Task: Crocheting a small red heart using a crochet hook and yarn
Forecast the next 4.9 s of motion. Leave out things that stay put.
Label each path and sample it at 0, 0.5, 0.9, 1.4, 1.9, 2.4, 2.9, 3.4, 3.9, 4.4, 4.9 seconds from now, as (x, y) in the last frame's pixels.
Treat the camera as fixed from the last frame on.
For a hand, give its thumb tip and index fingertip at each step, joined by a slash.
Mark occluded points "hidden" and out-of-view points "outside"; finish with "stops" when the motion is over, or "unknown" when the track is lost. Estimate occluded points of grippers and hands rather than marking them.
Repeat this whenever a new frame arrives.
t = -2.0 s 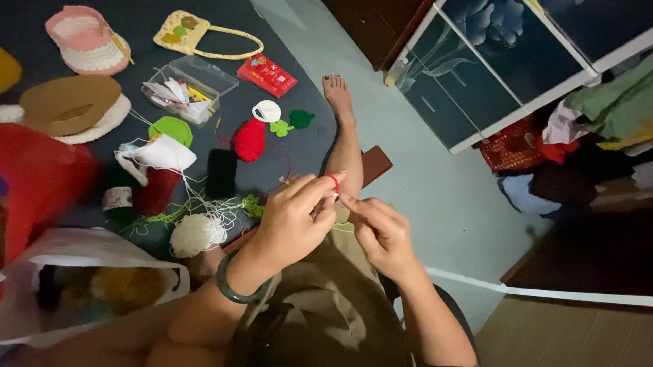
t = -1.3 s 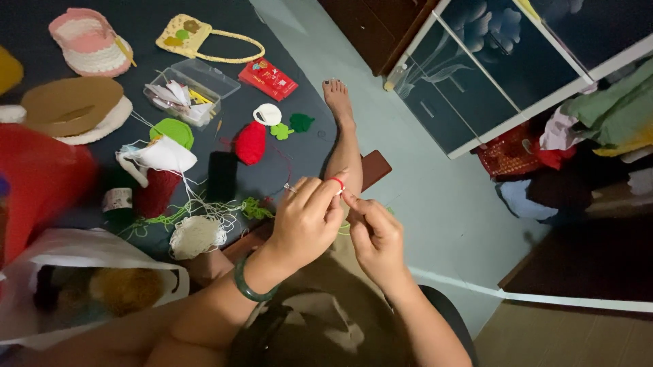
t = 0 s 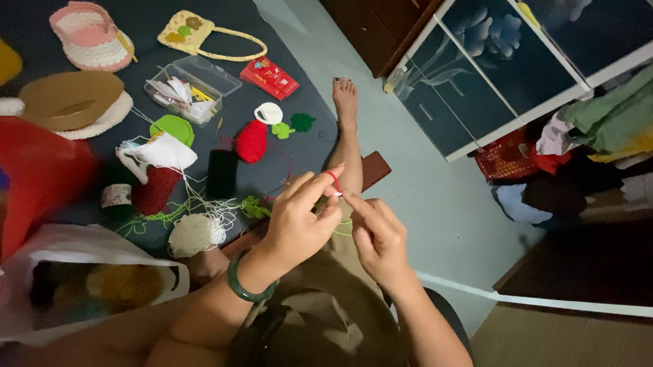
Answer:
yellow-handled crochet hook: hidden (352, 208) (352, 212) (361, 216) (363, 214) (366, 214) (366, 222) (367, 212) (369, 214) (365, 220) (368, 222)
small white, green and red crochet piece: (337, 194) (340, 194) (338, 197) (342, 216) (343, 216) (343, 214) (354, 199) (348, 214) (345, 211) (333, 207) (345, 213)
left hand: (332, 197)/(345, 168) (336, 198)/(350, 178) (334, 202)/(345, 174) (343, 206)/(353, 184) (350, 215)/(357, 195) (344, 241)/(359, 195) (356, 202)/(365, 193) (354, 208)/(358, 202) (345, 206)/(354, 183) (341, 207)/(351, 194) (351, 217)/(359, 197)
right hand: (362, 215)/(347, 193) (361, 221)/(346, 196) (360, 219)/(347, 196) (370, 219)/(357, 192) (375, 220)/(357, 200) (374, 217)/(360, 200) (370, 210)/(362, 195) (368, 216)/(383, 199) (368, 218)/(386, 201) (366, 224)/(381, 200) (376, 227)/(366, 197)

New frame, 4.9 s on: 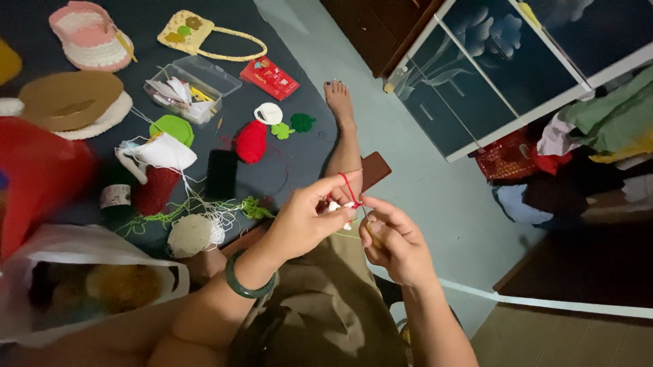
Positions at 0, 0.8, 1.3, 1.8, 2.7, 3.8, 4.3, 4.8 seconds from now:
yellow-handled crochet hook: (367, 220) hidden hidden hidden hidden (362, 222) (370, 219) (369, 236)
small white, green and red crochet piece: (344, 211) (331, 210) (338, 204) (341, 202) (332, 205) (334, 208) (328, 206) (330, 215)
left hand: (350, 215)/(358, 195) (345, 210)/(349, 201) (343, 196)/(352, 193) (349, 195)/(352, 192) (340, 204)/(348, 197) (358, 211)/(365, 187) (348, 214)/(351, 199) (346, 225)/(363, 203)
right hand: (375, 225)/(365, 195) (374, 226)/(356, 211) (366, 221)/(353, 203) (366, 221)/(357, 202) (368, 225)/(352, 204) (369, 215)/(368, 200) (372, 226)/(389, 202) (379, 238)/(375, 210)

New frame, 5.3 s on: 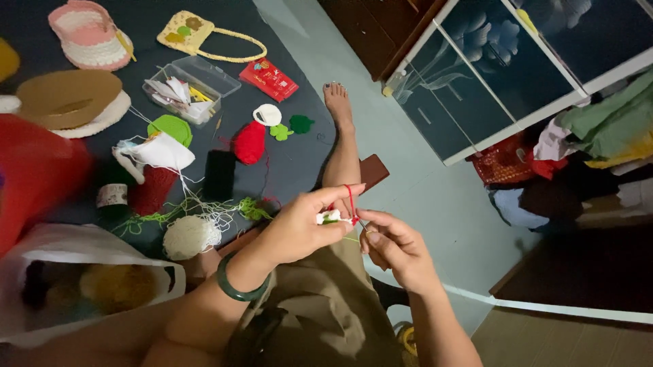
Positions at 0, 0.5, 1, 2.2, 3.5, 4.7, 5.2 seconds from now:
left hand: (350, 228)/(365, 189) (346, 225)/(354, 215) (337, 221)/(348, 209) (347, 221)/(352, 198) (350, 220)/(356, 179) (340, 228)/(355, 186) (342, 227)/(360, 191)
right hand: (373, 235)/(360, 213) (379, 236)/(358, 218) (376, 244)/(355, 220) (378, 232)/(363, 215) (369, 229)/(391, 202) (371, 242)/(384, 206) (376, 246)/(368, 213)

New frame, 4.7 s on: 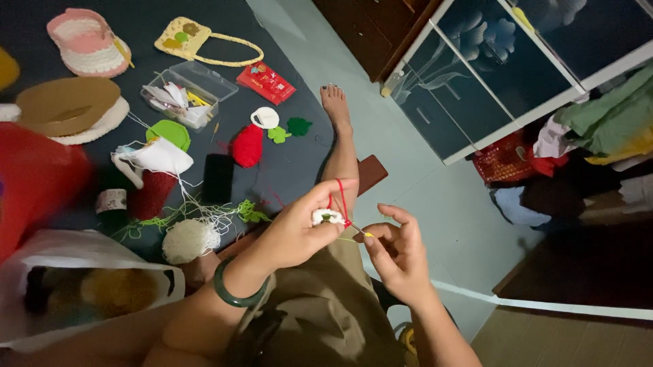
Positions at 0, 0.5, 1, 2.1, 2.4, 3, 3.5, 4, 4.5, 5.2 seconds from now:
small white, green and red crochet piece: (329, 217) (331, 219) (334, 226) (336, 220) (336, 222) (333, 220) (337, 217) (335, 216) (333, 215) (343, 217)
left hand: (337, 230)/(352, 188) (340, 229)/(357, 193) (346, 236)/(361, 191) (360, 214)/(360, 184) (359, 218)/(362, 189) (352, 222)/(359, 196) (359, 230)/(359, 190) (351, 230)/(353, 172) (345, 227)/(351, 186) (344, 222)/(352, 186)
right hand: (369, 244)/(381, 207) (374, 248)/(366, 215) (375, 242)/(363, 223) (373, 244)/(366, 212) (371, 248)/(364, 220) (368, 245)/(357, 222) (371, 235)/(363, 209) (374, 234)/(365, 213) (384, 237)/(361, 222) (377, 230)/(361, 217)

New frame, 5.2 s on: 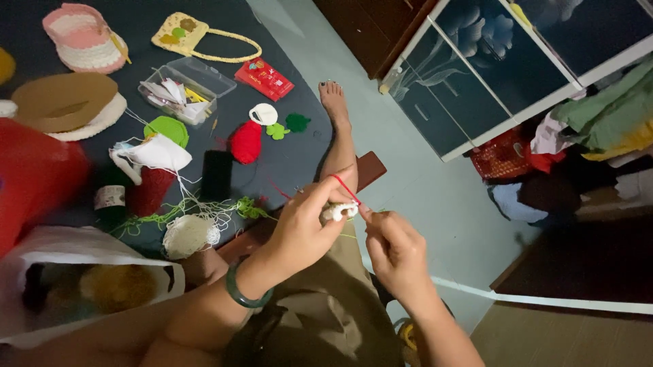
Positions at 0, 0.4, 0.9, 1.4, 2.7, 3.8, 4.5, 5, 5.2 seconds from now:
left hand: (342, 216)/(351, 179) (352, 219)/(347, 174) (345, 216)/(348, 173) (348, 226)/(358, 177) (342, 226)/(360, 181) (338, 229)/(352, 203) (336, 225)/(350, 193) (337, 221)/(350, 184) (341, 215)/(348, 182)
right hand: (376, 224)/(360, 211) (378, 222)/(366, 206) (381, 230)/(362, 213) (377, 233)/(356, 213) (376, 238)/(386, 206) (379, 239)/(363, 221) (384, 248)/(357, 224) (380, 246)/(356, 217) (379, 230)/(358, 214)

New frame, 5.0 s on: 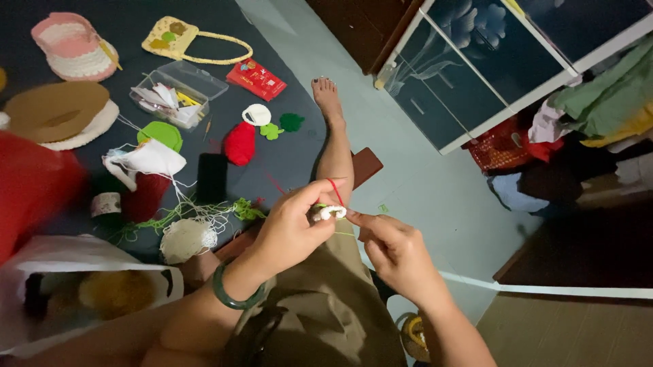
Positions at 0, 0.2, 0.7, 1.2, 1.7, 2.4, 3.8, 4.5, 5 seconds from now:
yellow-handled crochet hook: hidden hidden (359, 214) (360, 222) (362, 230) (362, 220) (362, 230) (369, 229) hidden
small white, green and red crochet piece: (331, 212) (333, 205) (336, 209) (329, 209) (332, 215) (337, 208) (326, 198) (344, 221) (338, 221)
left hand: (330, 222)/(341, 184) (334, 215)/(340, 181) (344, 216)/(340, 166) (331, 221)/(342, 175) (338, 230)/(346, 179) (352, 222)/(351, 176) (322, 212)/(348, 180) (337, 217)/(347, 210) (336, 229)/(348, 210)
right hand: (375, 245)/(349, 217) (373, 229)/(351, 214) (365, 217)/(361, 204) (373, 240)/(350, 213) (373, 232)/(353, 209) (364, 226)/(378, 197) (365, 237)/(375, 202) (378, 234)/(362, 215) (382, 239)/(361, 225)

